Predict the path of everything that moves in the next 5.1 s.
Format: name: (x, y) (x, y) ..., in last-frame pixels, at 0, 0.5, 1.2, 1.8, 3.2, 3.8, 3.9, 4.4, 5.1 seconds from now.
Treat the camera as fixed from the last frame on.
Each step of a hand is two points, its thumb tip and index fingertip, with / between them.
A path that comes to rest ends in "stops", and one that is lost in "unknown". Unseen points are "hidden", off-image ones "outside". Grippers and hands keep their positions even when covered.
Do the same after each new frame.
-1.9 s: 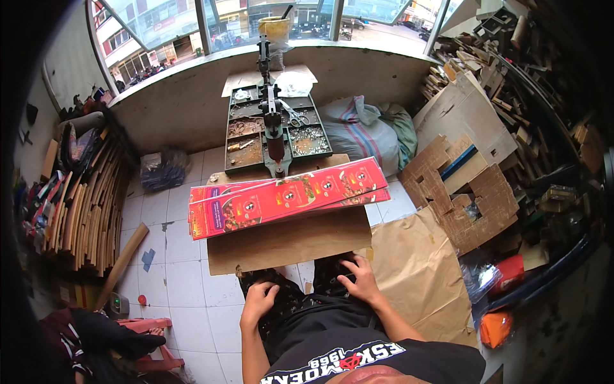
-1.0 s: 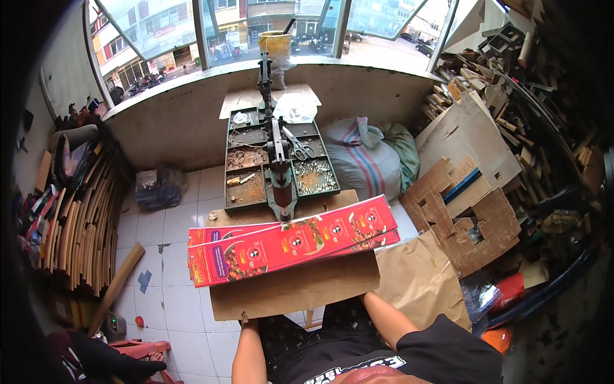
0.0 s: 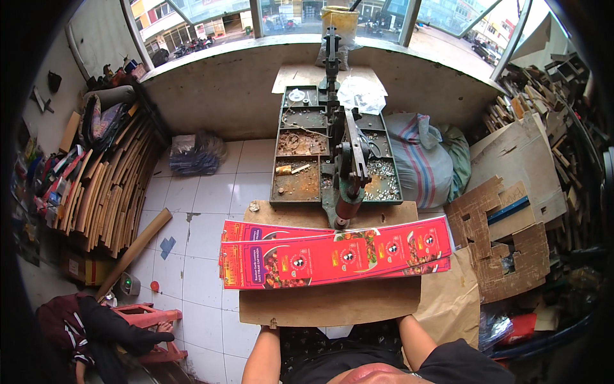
stack of red printed cardboard strips: (338, 255) (338, 255) (338, 255) (343, 253) (338, 266) (334, 276) (335, 279) (336, 275) (342, 275)
left hand: (290, 294)/(277, 280) (288, 293)/(273, 279) (247, 282)/(252, 270) (241, 225)/(239, 223) (215, 273)/(206, 246) (208, 272)/(200, 246) (197, 278)/(203, 243) (201, 280)/(216, 244) (185, 234)/(216, 252)
right hand: (385, 289)/(394, 279) (384, 287)/(392, 277) (407, 266)/(399, 265) (430, 202)/(425, 211) (469, 238)/(456, 226) (459, 244)/(453, 225) (466, 246)/(452, 224) (474, 244)/(447, 233) (472, 207)/(447, 216)

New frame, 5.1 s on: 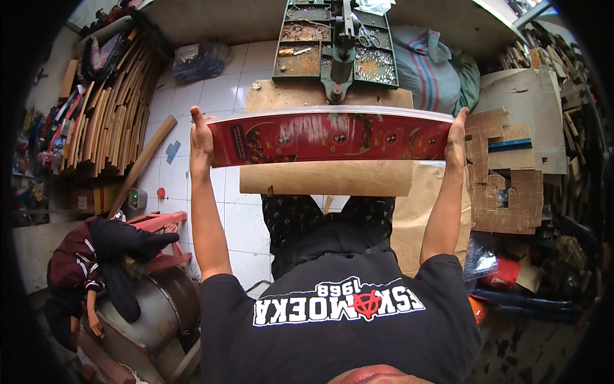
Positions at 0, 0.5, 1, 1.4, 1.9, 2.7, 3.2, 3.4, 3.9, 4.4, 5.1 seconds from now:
stack of red printed cardboard strips: (331, 135) (329, 158) (328, 154) (332, 139) (331, 136) (331, 136) (331, 136) (331, 136) (336, 135) (341, 135) (342, 138)
left hand: (189, 108)/(217, 126) (226, 138)/(233, 142) (230, 140)/(240, 140) (233, 124)/(242, 127) (281, 124)/(271, 102) outside (340, 189)/(345, 174) (260, 149)/(255, 140) (218, 148)/(209, 142) (209, 144)/(205, 140) (220, 144)/(220, 136)
right hand: (466, 110)/(442, 115) (432, 137)/(418, 143) (423, 145)/(417, 142) (426, 130)/(420, 128) (397, 125)/(404, 113) (327, 226)/(322, 226) (377, 201)/(376, 195) (395, 193)/(394, 187) (422, 150)/(437, 144) (429, 147)/(439, 143) (422, 107)/(427, 99)

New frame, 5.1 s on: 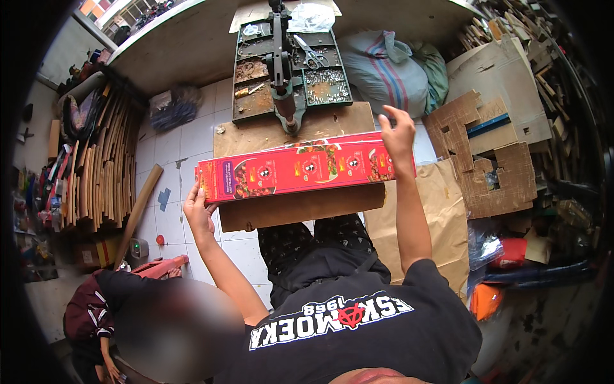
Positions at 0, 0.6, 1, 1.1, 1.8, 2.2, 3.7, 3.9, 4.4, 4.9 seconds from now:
stack of red printed cardboard strips: (305, 166) (281, 167) stops
red printed cardboard strip: (307, 169) (291, 176) (287, 174) (284, 175) (256, 201) (285, 202) (324, 225) (322, 225) (315, 227) (314, 230)
left hand: (201, 189)/(200, 181) (201, 190)/(203, 185) (205, 183)/(205, 176) (204, 184)/(205, 175) (201, 204)/(205, 166) (254, 197)/(248, 175) (281, 202)/(288, 188) (284, 201)/(290, 188) (293, 206)/(281, 180) (297, 210)/(282, 181)
right hand: (383, 117)/(387, 108) (327, 74)/(334, 72) (356, 80)/(353, 76) (355, 96)/(351, 91) (324, 213)/(321, 213) (334, 217)/(334, 215) (328, 204)/(324, 189) (331, 201)/(327, 186) (310, 189)/(304, 171) (311, 188)/(303, 172)

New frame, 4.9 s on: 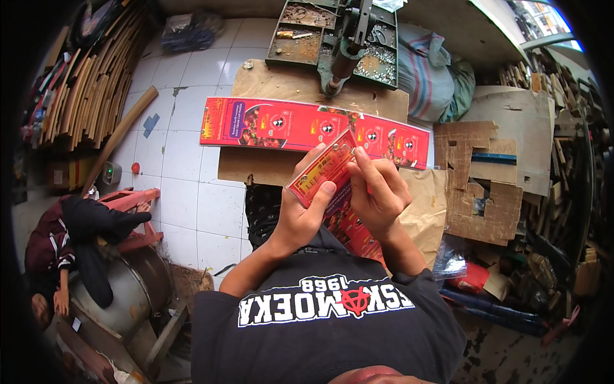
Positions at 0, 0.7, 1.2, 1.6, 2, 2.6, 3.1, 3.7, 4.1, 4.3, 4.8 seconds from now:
red printed cardboard strip: (345, 211) (347, 217) (345, 212) (346, 209) (352, 202) (351, 201) (351, 204) (351, 205) (350, 204) (348, 207) (349, 199)
left hand: (331, 183)/(320, 145) (331, 200)/(324, 160) (324, 192)/(322, 151) (321, 192)/(319, 149) (316, 178)/(310, 149) (323, 185)/(307, 144) (325, 197)/(312, 156) (323, 196)/(309, 154) (314, 183)/(308, 153) (300, 178)/(300, 161) (262, 165)/(246, 139)
right hand: (354, 165)/(360, 147) (351, 176)/(346, 163) (353, 173)/(355, 156) (351, 190)/(348, 169) (361, 165)/(364, 148) (335, 179)/(334, 167) (335, 189)/(329, 181) (332, 191)/(330, 179) (335, 178)/(340, 168) (364, 174)/(367, 158) (360, 179)/(358, 160)

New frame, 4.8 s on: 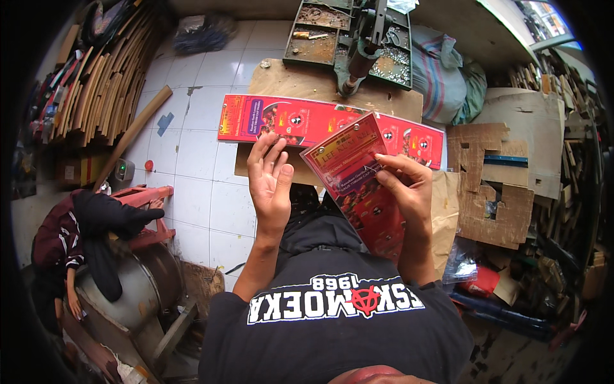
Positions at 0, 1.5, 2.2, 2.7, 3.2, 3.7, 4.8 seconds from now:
stack of red printed cardboard strips: (332, 123) (332, 123) (332, 123) (332, 123) (337, 130) (327, 151) (321, 166)
red printed cardboard strip: (366, 195) (350, 206) (340, 206) (438, 174) (440, 180) (437, 202) (380, 127)
left hand: (283, 159)/(266, 134) (294, 180)/(297, 167) (281, 181)/(283, 176) (204, 123)/(204, 119) (231, 106)/(236, 114) (225, 129)/(232, 136) (220, 141)/(215, 137)
right hand: (378, 176)/(376, 157) (354, 177)/(347, 161) (342, 180)/(335, 166) (447, 143)/(443, 133) (451, 152)/(447, 138) (447, 174)/(442, 162) (337, 98)/(324, 88)

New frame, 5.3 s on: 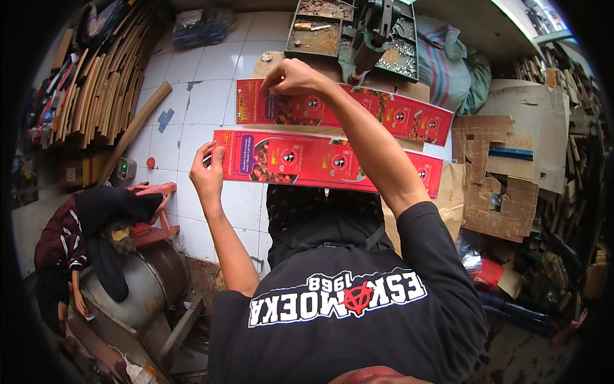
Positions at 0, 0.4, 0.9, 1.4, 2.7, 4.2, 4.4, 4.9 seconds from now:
stack of red printed cardboard strips: (328, 160) (316, 159) stops
red printed cardboard strip: hidden hidden (331, 164) (344, 175) (350, 210) (359, 192) stops
left hand: (220, 146)/(212, 143) (220, 148)/(211, 146) (213, 146)/(205, 142) (250, 151)/(240, 127) (329, 192)/(325, 155) (327, 182)/(316, 154) (330, 186)/(314, 153) (333, 193)/(318, 157)
right hand: (277, 89)/(265, 84) (362, 116)/(359, 103) (442, 173)/(447, 168) (461, 174)/(469, 170) (352, 173)/(343, 157) (339, 179)/(338, 165) (338, 177)/(337, 164) (343, 188)/(333, 176)

